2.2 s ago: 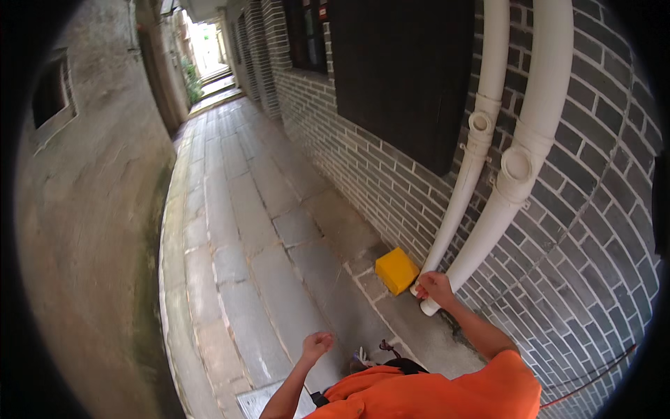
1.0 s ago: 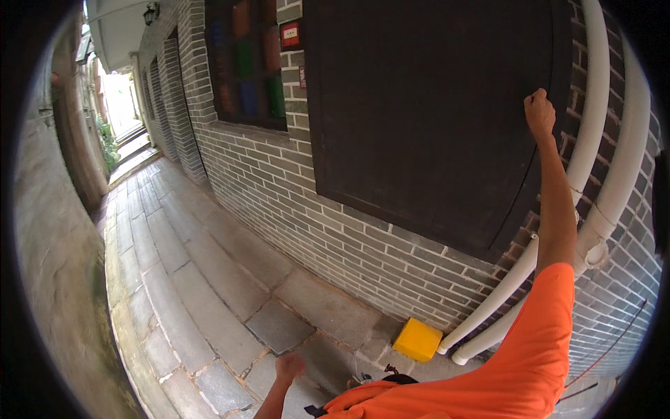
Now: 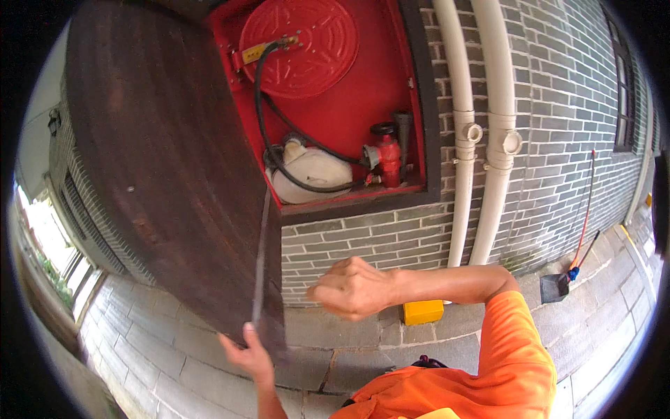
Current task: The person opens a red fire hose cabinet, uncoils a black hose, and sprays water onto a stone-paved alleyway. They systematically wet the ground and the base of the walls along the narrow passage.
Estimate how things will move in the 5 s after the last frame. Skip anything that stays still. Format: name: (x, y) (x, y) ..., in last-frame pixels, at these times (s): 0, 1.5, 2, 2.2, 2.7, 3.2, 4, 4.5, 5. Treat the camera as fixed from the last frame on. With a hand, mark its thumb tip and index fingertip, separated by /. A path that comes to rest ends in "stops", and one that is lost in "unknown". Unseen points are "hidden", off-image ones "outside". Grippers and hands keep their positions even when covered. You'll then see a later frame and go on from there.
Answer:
dark wooden cabinet door: (178, 178) (207, 169) (215, 164) (217, 161) (218, 156) (204, 132) stops
black hose with brass nozzle: (309, 139) (309, 139) (315, 142) (309, 136) (292, 129) (298, 159) (296, 160) stops
round red hose reel: (298, 44) (298, 44) (298, 44) (298, 44) (298, 44) (298, 44) (298, 44) (288, 77) (288, 74)
left hand: (245, 326)/(227, 321) (265, 202)/(264, 196) (263, 209)/(265, 205) (263, 208)/(264, 206) (261, 205)/(264, 202) (274, 171)/(273, 166) (279, 86)/(263, 79) (272, 88)/(278, 92) (272, 90)/(279, 88)
right hand: (331, 301)/(318, 293) (343, 147)/(343, 147) (352, 165)/(351, 161) (341, 154)/(341, 148) (329, 151)/(327, 145) (323, 194)/(325, 188) (320, 200)/(324, 194) stops

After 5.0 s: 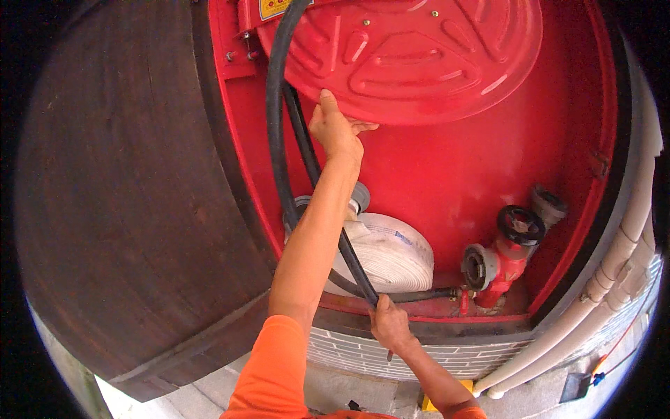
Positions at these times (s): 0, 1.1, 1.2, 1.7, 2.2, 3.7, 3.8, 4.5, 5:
black hose with brass nozzle: (354, 264) (341, 260) (344, 261) (335, 274) (330, 272) (342, 285) (338, 287) (403, 344) (388, 371)
round red hose reel: (403, 44) (400, 28) (400, 28) (392, 19) (395, 13) (395, 37) (395, 45) hidden hidden
left hand: (323, 91)/(339, 88) (365, 276)/(367, 279) (363, 275)/(364, 279) (354, 282)/(357, 286) (350, 285)/(352, 289) (349, 296)/(358, 307) (350, 296)/(358, 308) (436, 407)/(434, 417) outside
right hand: (372, 311)/(382, 305) (487, 175)/(485, 178) (523, 90)/(521, 97) (518, 59)/(520, 76) (518, 61)/(510, 69) (575, 81)/(560, 70) (562, 89)/(547, 79) (410, 371)/(419, 351) outside

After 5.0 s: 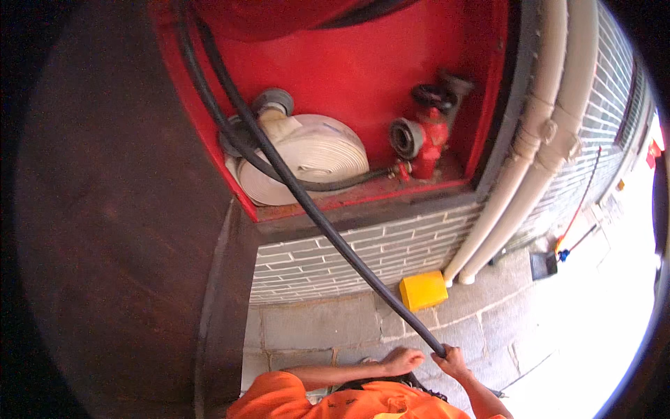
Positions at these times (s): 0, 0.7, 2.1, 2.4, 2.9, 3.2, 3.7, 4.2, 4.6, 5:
black hose with brass nozzle: (361, 267) (467, 384) (487, 355) (480, 343) (487, 354) (474, 353) (462, 319) (452, 317) (457, 329) (466, 324)
small red supply valve lever: (403, 172) (403, 172) (403, 172) (403, 172) (403, 172) (403, 172) (403, 172) (372, 173) (373, 172) (361, 173)
left hand: (422, 360)/(421, 359) (461, 369)/(470, 360) (484, 354)/(478, 344) (523, 362)/(517, 354) (527, 369)/(527, 363) (502, 362)/(501, 355) (395, 190)/(380, 192) (379, 185)/(363, 176) (382, 189)/(365, 172) (360, 180)/(357, 164)
right hand: (432, 356)/(440, 355) (474, 410)/(478, 409) (527, 385)/(530, 383) (568, 374)/(572, 372) (600, 365)/(601, 364) (596, 357)/(597, 354) (606, 324)/(607, 325) (602, 307)/(603, 308) (597, 311)/(598, 312) (595, 311)/(596, 311)

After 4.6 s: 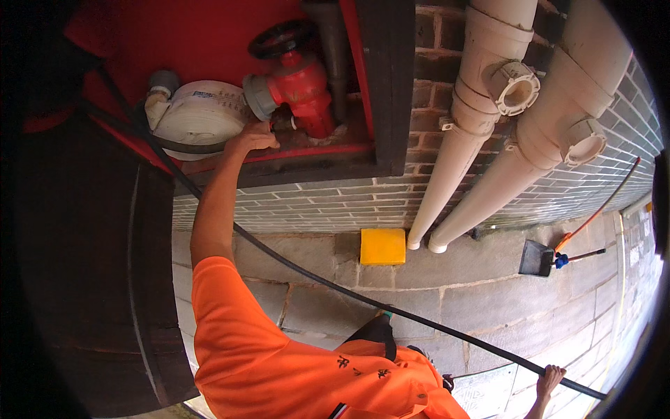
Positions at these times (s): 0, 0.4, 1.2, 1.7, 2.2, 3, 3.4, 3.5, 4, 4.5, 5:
black hose with brass nozzle: (387, 308) (400, 305) (543, 377) (570, 393) (582, 396) hidden hidden hidden hidden hidden hidden
left hand: (275, 146)/(267, 124) (259, 134)/(259, 116) (427, 313)/(434, 291) (511, 352)/(507, 347) (558, 356)/(554, 350) (590, 383)/(589, 377) unknown
right hand: (548, 372)/(547, 374) (545, 370)/(545, 372) (532, 379)/(535, 376) (568, 399)/(571, 398) (584, 394)/(586, 393) unknown

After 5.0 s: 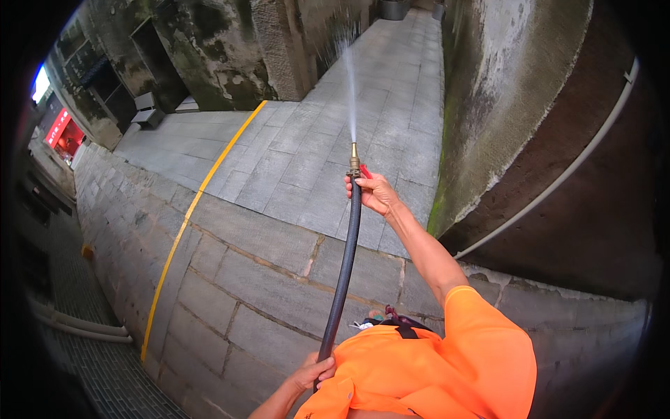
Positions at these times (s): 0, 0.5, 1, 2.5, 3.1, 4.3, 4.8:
black hose with brass nozzle: (350, 251) (386, 263) (377, 261) (373, 238) (368, 226) (389, 224) (392, 215)
left hand: (333, 358)/(330, 367) (344, 352)/(341, 362) (343, 358)/(343, 366) (333, 372)/(342, 378) (325, 330)/(335, 346) (346, 349)/(354, 362) (345, 337)/(353, 350)
right hand: (358, 178)/(353, 172) (400, 201)/(398, 199) (388, 207)/(379, 209) (397, 154)/(391, 163) (409, 114)/(407, 123) (425, 113)/(420, 122) (428, 111)/(423, 119)

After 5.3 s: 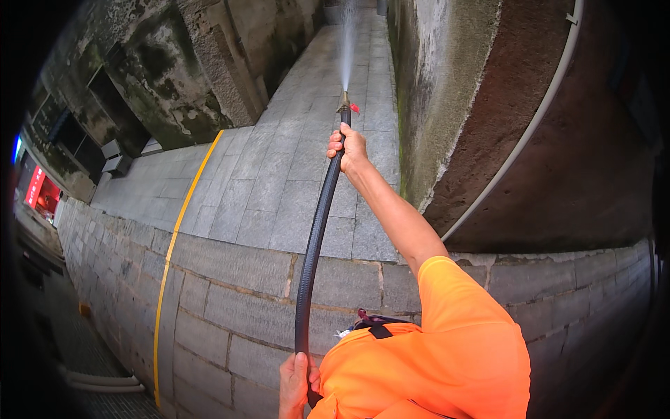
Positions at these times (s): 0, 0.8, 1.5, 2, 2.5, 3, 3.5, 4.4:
black hose with brass nozzle: (317, 230) (317, 223) (316, 222) (316, 227) (321, 217) (324, 240) (322, 226) (320, 233)
left hand: (300, 354)/(312, 365) (302, 357)/(315, 366) (302, 357)/(314, 366) (307, 356)/(317, 366) (311, 357)/(322, 367) (316, 351)/(321, 365) (321, 352)/(327, 363) (325, 354)/(330, 358)
right hand: (342, 122)/(339, 132) (344, 110)/(338, 120) (342, 108)/(336, 118) (343, 118)/(334, 125) (343, 121)/(330, 127) (334, 169)/(331, 176) (330, 150)/(325, 153) (325, 156)/(318, 158)

